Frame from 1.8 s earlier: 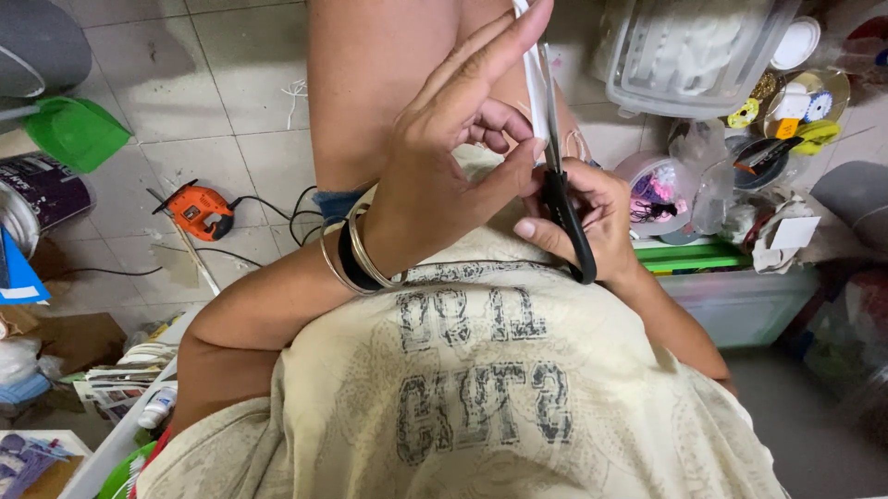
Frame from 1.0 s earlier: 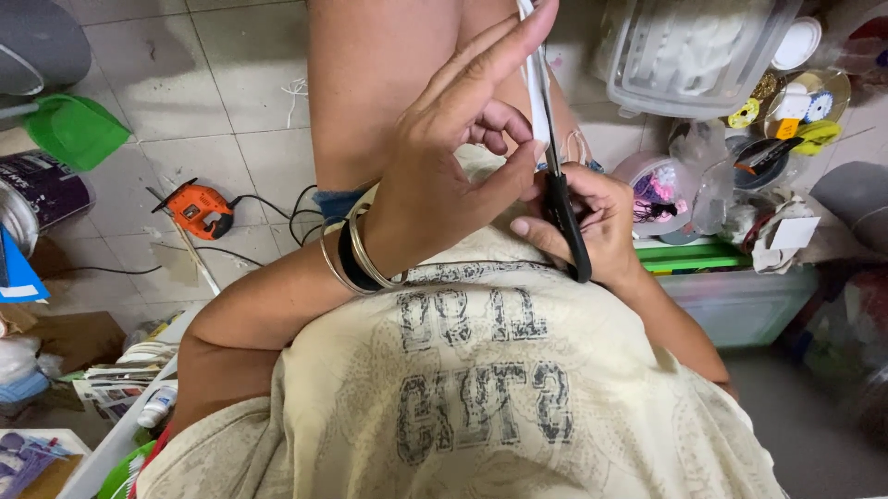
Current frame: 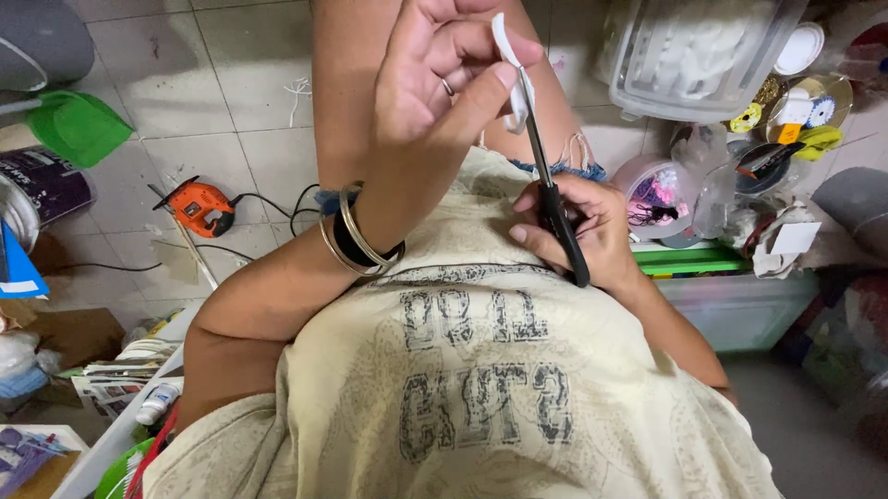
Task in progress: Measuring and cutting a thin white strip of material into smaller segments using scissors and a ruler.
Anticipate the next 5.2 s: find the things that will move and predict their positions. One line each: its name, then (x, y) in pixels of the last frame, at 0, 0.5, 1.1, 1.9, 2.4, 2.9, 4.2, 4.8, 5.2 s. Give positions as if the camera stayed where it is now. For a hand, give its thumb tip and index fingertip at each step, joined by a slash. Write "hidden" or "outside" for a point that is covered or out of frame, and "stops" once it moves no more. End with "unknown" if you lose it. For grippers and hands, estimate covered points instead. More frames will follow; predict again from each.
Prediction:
black-handled scissors: (545, 180) (545, 180) (547, 180) (552, 168) (553, 167) stops
thin white fabric strip: (516, 75) (514, 75) (515, 63) (537, 87) (541, 90) (544, 89) (547, 113) (551, 124) (550, 124)
left hand: (511, 64)/(493, 17) (509, 50)/(496, 37) (518, 100)/(505, 8) (534, 128)/(546, 25) (538, 128)/(548, 22) (540, 126)/(553, 20) (543, 110)/(532, 121) (550, 123)/(537, 136) (547, 121)/(536, 131)
right hand: (511, 227)/(520, 209) (511, 227)/(519, 209) (515, 224)/(520, 207) (521, 221)/(524, 191) stops

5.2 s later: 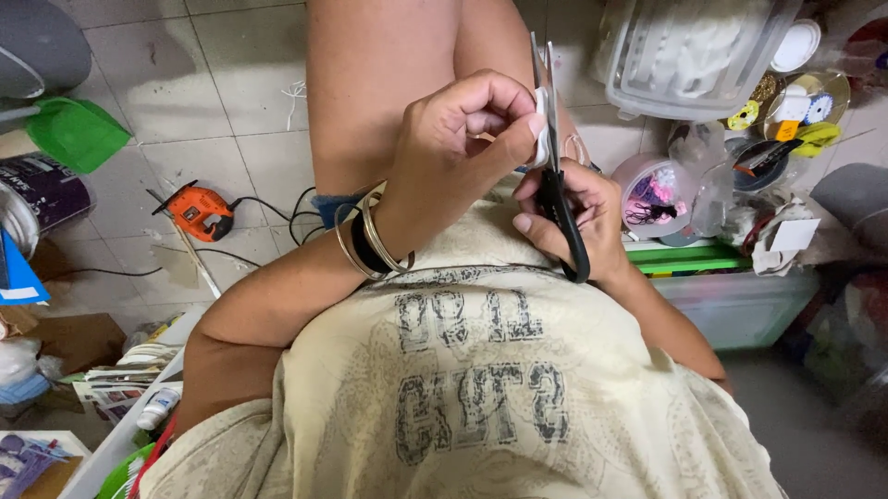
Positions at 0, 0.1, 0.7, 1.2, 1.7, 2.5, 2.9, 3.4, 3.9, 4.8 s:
black-handled scissors: (554, 172) (553, 171) (555, 172) (553, 173) (553, 165) (708, 38) outside hidden hidden hidden
thin white fabric strip: (541, 129) (541, 128) (540, 128) (537, 128) (545, 132) (574, 82) outside outside outside hidden
left hand: (538, 126)/(528, 136) (536, 126)/(527, 136) (536, 124)/(525, 138) (534, 125)/(521, 140) (535, 136)/(529, 148) (542, 106)/(549, 86) outside outside outside outside
right hand: (516, 218)/(522, 198) (516, 218)/(523, 199) (513, 215)/(524, 201) (516, 215)/(523, 204) (518, 216)/(524, 194) (567, 99)/(629, 77) outside unknown

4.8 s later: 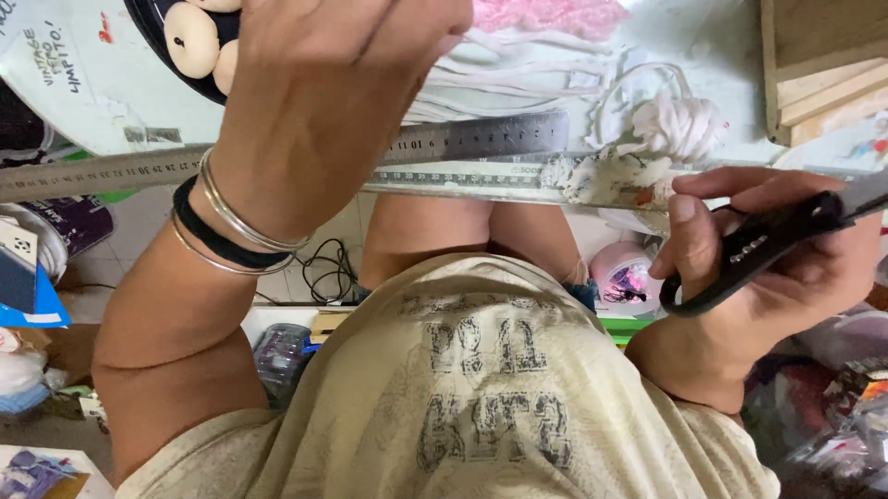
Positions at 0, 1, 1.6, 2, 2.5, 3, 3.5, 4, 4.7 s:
black-handled scissors: (819, 213) (607, 49) (857, 216) (794, 394) outside (783, 477) (736, 424) (700, 370) (700, 368)
thin white fabric strip: hidden hidden hidden (597, 394) (589, 413) (604, 433) (593, 405) (589, 359) (590, 333)
left hand: (420, 12)/(429, 47) (312, 36)/(327, 79) (422, 102)/(441, 101) (631, 422)/(613, 389) (597, 430)/(597, 408) (610, 432)/(603, 408) (585, 400)/(592, 377) (532, 364)/(559, 383) (521, 349)/(544, 375)
right hand: (683, 190)/(746, 210) (679, 106)/(639, 21) (724, 155)/(871, 174) (642, 387)/(751, 399) (644, 485)/(727, 489) (633, 453)/(711, 469) (623, 417)/(692, 419) (626, 332)/(691, 363) (654, 305)/(676, 372)

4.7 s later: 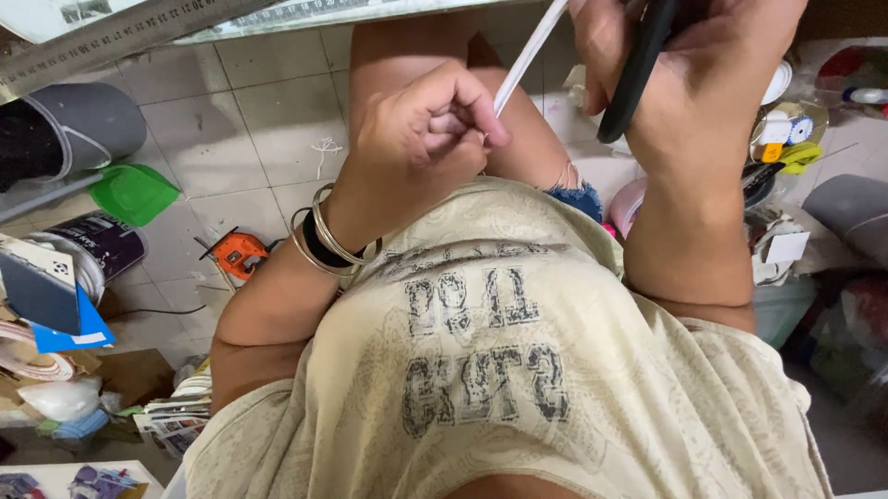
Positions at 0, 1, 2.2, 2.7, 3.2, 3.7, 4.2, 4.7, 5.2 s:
black-handled scissors: (647, 49) hidden (635, 89) (575, 159) (564, 158) (633, 144) (656, 163) (684, 85) (682, 90)
thin white fabric strip: (524, 62) (523, 68) (529, 85) (518, 58) (529, 55) (523, 56) (539, 65) (545, 74) (543, 86)
left hand: (470, 134)/(491, 141) (484, 133)/(480, 137) (533, 111)/(543, 75) (524, 93)/(526, 24) (522, 111)/outside (540, 102)/(527, 25) (563, 109)/(546, 54) (561, 98)/(531, 104) (560, 129)/(561, 73)

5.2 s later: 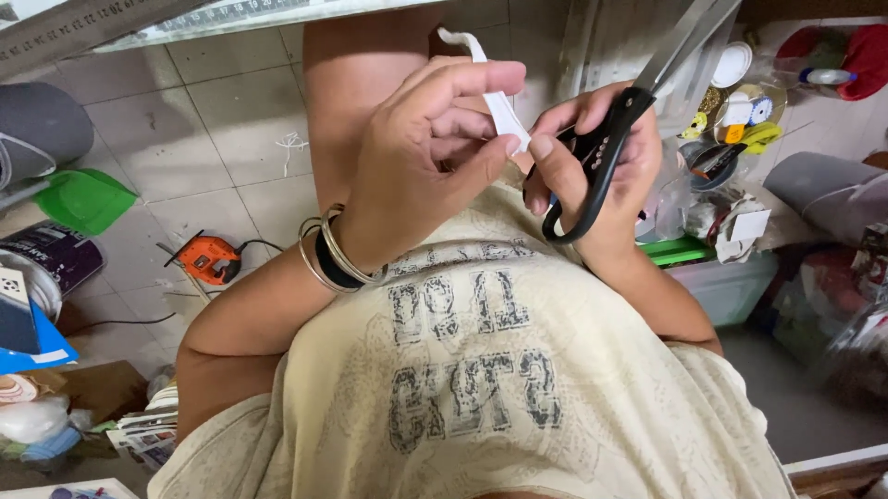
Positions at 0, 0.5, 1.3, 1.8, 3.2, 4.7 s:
black-handled scissors: (637, 100) (563, 171) (558, 174) (558, 176) stops
thin white fabric strip: (497, 97) (479, 71) (471, 45) (482, 61) (511, 72) (534, 83)
left hand: (516, 141)/(514, 84) (498, 123)/(498, 55) (497, 90)/(512, 60) (492, 91)/(498, 22) (505, 140)/(538, 36) (531, 162)/(559, 24)
right hand: (541, 133)/(586, 128) (526, 210)/(553, 173) (535, 208)/(552, 178) (533, 209)/(551, 182) (530, 236)/(534, 210) (530, 228)/(544, 215)

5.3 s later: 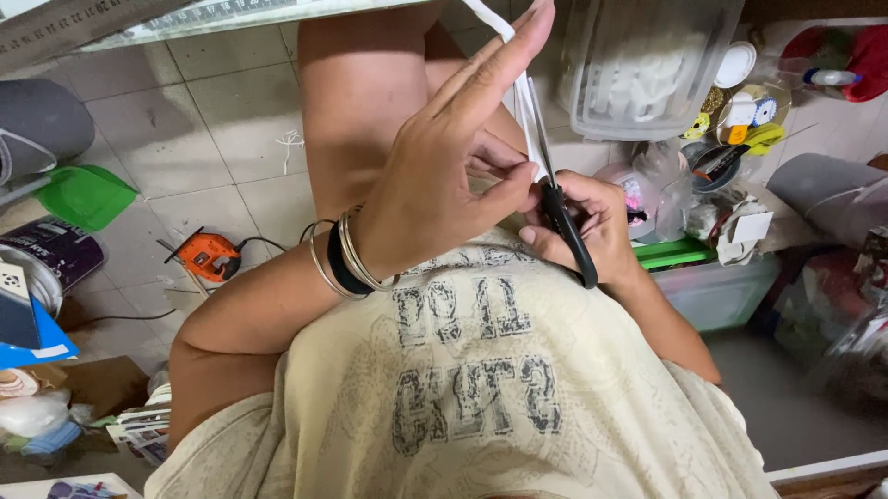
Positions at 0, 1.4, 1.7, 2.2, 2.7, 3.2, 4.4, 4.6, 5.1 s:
thin white fabric strip: (522, 90) (506, 90) (508, 94) (511, 85) (510, 73) (519, 72) (532, 82) stops
left hand: (519, 169)/(543, 22) (520, 115)/(532, 76) (522, 105)/(528, 93) (519, 104)/(510, 69) (519, 94)/(522, 49) (517, 121)/(538, 46) (526, 156)/(560, 29) (533, 163)/(554, 28) (528, 164)/(558, 28)
right hand: (521, 231)/(527, 210) (521, 237)/(523, 223) (521, 236)/(521, 224) (523, 236)/(523, 221) (527, 236)/(524, 218) (524, 217)/(527, 189) (522, 223)/(533, 201) (523, 223)/(536, 205) (523, 228)/(540, 214)

